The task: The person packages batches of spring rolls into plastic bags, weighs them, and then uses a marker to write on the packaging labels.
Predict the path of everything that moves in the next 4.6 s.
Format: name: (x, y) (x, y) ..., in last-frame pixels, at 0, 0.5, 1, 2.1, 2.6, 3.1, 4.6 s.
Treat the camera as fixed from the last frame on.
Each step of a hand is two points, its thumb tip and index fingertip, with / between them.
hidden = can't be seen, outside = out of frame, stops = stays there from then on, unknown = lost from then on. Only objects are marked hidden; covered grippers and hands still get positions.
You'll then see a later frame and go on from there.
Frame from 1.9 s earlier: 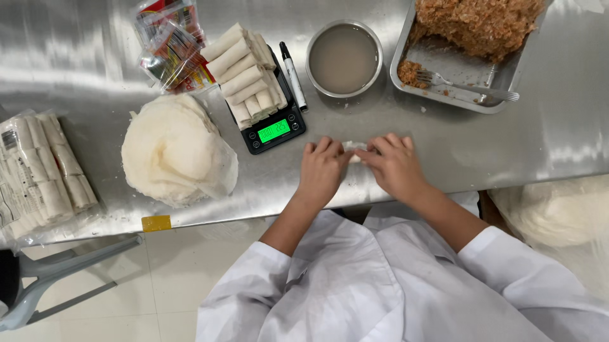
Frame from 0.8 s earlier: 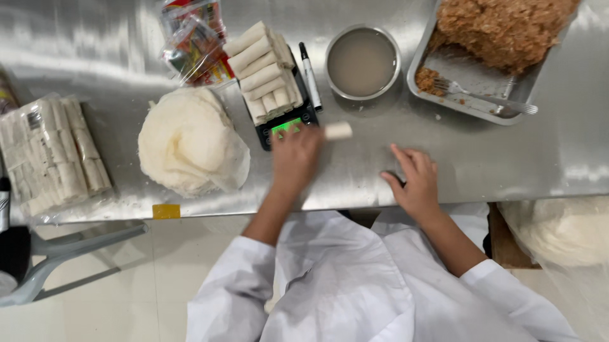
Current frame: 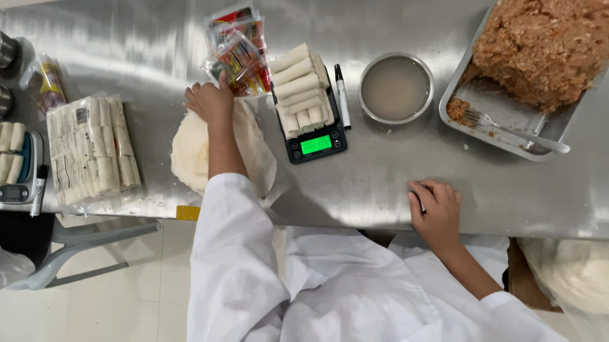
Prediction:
printed plastic packaging bag: (238, 63) (236, 60) (221, 63) (388, 187) (384, 193) stops
printed plastic packaging bag: hidden hidden hidden (229, 65) (229, 65) (227, 65) (389, 189)
left hand: (226, 73)/(215, 88) (239, 79)/(223, 85) (208, 75)/(186, 78) (358, 193)/(350, 194) (213, 93)/(214, 90) (220, 85)/(219, 88) (288, 175)/(280, 158)
right hand: (409, 193)/(411, 185) (412, 192)/(412, 186) (412, 191)/(412, 186) (421, 196)/(424, 181) (447, 189)/(467, 171) (449, 194)/(459, 184) (420, 189)/(441, 177)

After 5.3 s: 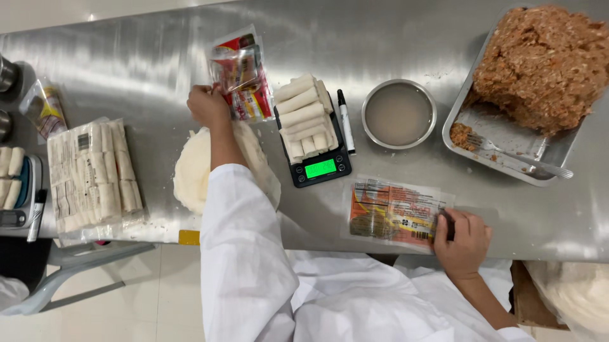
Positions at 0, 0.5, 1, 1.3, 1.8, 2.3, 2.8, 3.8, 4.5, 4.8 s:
printed plastic packaging bag: (234, 69) (140, 77) (379, 262) (401, 217) (418, 212) (414, 214) stops
white marker pen: (346, 123) (346, 123) (346, 123) (346, 123) (358, 144) (430, 287) (464, 293) (511, 232) (476, 229) (437, 226)
black marker cap: (341, 97) (341, 97) (341, 97) (341, 97) (354, 121) (387, 198) (428, 293) (367, 173) (357, 142) (357, 142)
left hand: (215, 91)/(212, 92) (129, 118)/(135, 116) (385, 241)/(394, 237) (358, 153)/(356, 143) (371, 165)/(364, 156) (439, 307)/(420, 264) (438, 300)/(424, 280) (371, 175)/(361, 177) (396, 229)/(395, 213) (395, 231)/(394, 212)
right hand: (442, 217)/(448, 213) (443, 216)/(446, 209) (395, 262)/(403, 210) (427, 221)/(465, 199) (384, 241)/(383, 215) (412, 269)/(396, 259) (476, 268)/(447, 297) (568, 217)/(503, 207) (487, 213)/(447, 208) (409, 202)/(409, 211)

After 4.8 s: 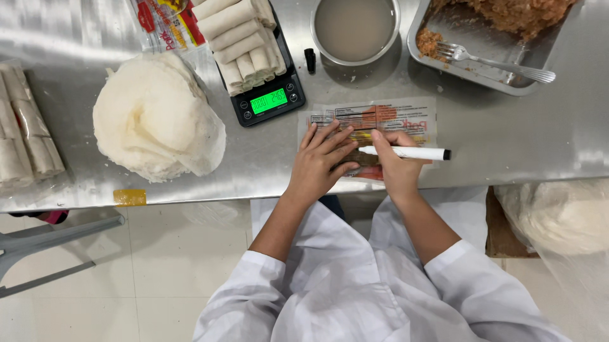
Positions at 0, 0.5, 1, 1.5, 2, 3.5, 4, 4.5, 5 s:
white marker pen: (405, 152) (394, 159) (393, 159) (394, 160) (414, 159) (394, 172) (395, 172) (443, 163) (440, 164)
left hand: (360, 164)/(358, 143) (358, 164)/(355, 142) (357, 164)/(355, 142) (358, 165)/(356, 143) (359, 164)/(355, 142) (346, 154)/(354, 143) stops
right hand: (375, 131)/(376, 142) (368, 140)/(369, 153) (369, 140)/(369, 152) (366, 141)/(367, 153) (386, 141)/(387, 155) (365, 153)/(367, 165) (366, 153)/(368, 165) (414, 142)/(414, 158) (406, 143)/(404, 157)

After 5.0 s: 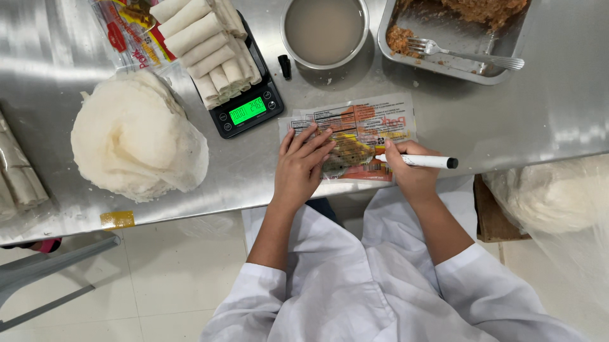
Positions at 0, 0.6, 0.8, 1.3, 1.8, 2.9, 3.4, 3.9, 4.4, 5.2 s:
printed plastic packaging bag: hidden hidden hidden hidden hidden (347, 145) (349, 148) (356, 138) stops
printed plastic packaging bag: (355, 136) (355, 136) (355, 136) (355, 136) (355, 136) (573, 95) (564, 89) stops
white marker pen: (417, 161) (425, 160) (423, 160) (421, 161) (437, 152) outside (381, 191) (423, 163) (388, 154) (379, 159)
left hand: (328, 155)/(336, 144) (328, 155)/(336, 144) (328, 155)/(336, 144) (328, 155)/(336, 144) (329, 153)/(328, 138) (312, 154)/(317, 141) (315, 163)/(321, 151) (337, 159)/(340, 142) (332, 157)/(337, 141) (331, 156)/(336, 142)
right hand: (386, 141)/(386, 154) (397, 139)/(396, 155) (393, 140)/(393, 155) (393, 140)/(392, 155) (409, 133)/(406, 148) outside (355, 195)/(362, 182) (398, 168)/(399, 149) (350, 142)/(358, 151) (344, 148)/(348, 160)

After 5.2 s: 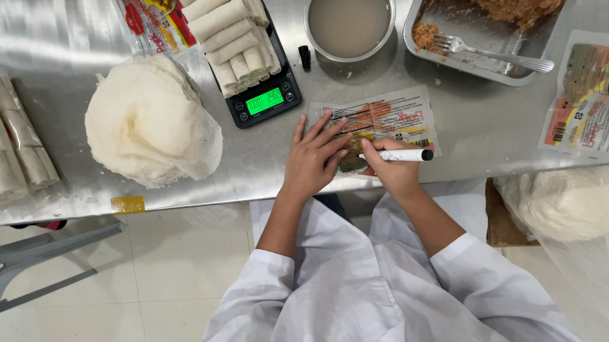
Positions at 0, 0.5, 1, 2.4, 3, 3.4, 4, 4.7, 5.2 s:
white marker pen: (396, 156) (395, 155) (417, 153) (397, 166) (398, 167) (446, 148) (435, 156) (446, 156) (441, 157)
right hand: (361, 143)/(364, 156) (361, 143)/(365, 156) (383, 138)/(386, 150) (362, 148)/(368, 165) (362, 149)/(370, 174) (410, 133)/(411, 149) (401, 139)/(404, 152) (412, 137)/(412, 151) (408, 138)/(408, 153)

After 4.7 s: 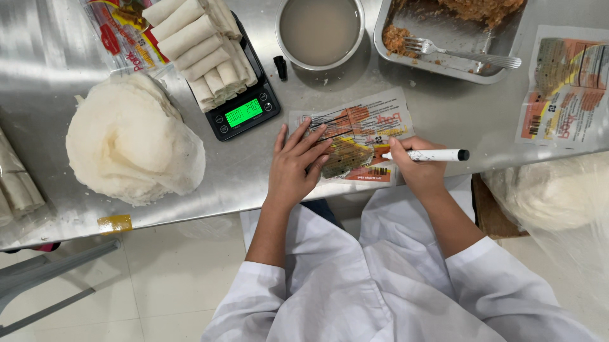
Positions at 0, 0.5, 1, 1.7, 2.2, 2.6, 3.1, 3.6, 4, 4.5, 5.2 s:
printed plastic packaging bag: (354, 134) (354, 134) (354, 134) (354, 134) (353, 134) (375, 138) (571, 89) (567, 91) stops
white marker pen: (425, 156) (421, 158) (421, 157) (419, 158) (398, 128) (419, 113) outside (449, 170) (480, 173) (390, 159) (365, 165)
left hand: (329, 156)/(333, 142) (329, 157)/(333, 143) (329, 156)/(333, 142) (329, 156)/(334, 142) (324, 152)/(329, 141) (327, 152)/(314, 127) (301, 138)/(280, 126) (313, 133)/(306, 130) (325, 125)/(300, 90) (311, 149)/(303, 132) (316, 160)/(310, 145)
right hand: (391, 139)/(393, 153) (388, 141)/(389, 155) (386, 141)/(389, 154) (385, 143)/(387, 156) (375, 119)/(369, 104) (388, 116)/(389, 103) outside (433, 148)/(437, 146) (467, 166)/(464, 138) (353, 149)/(358, 153) (335, 152)/(340, 165)

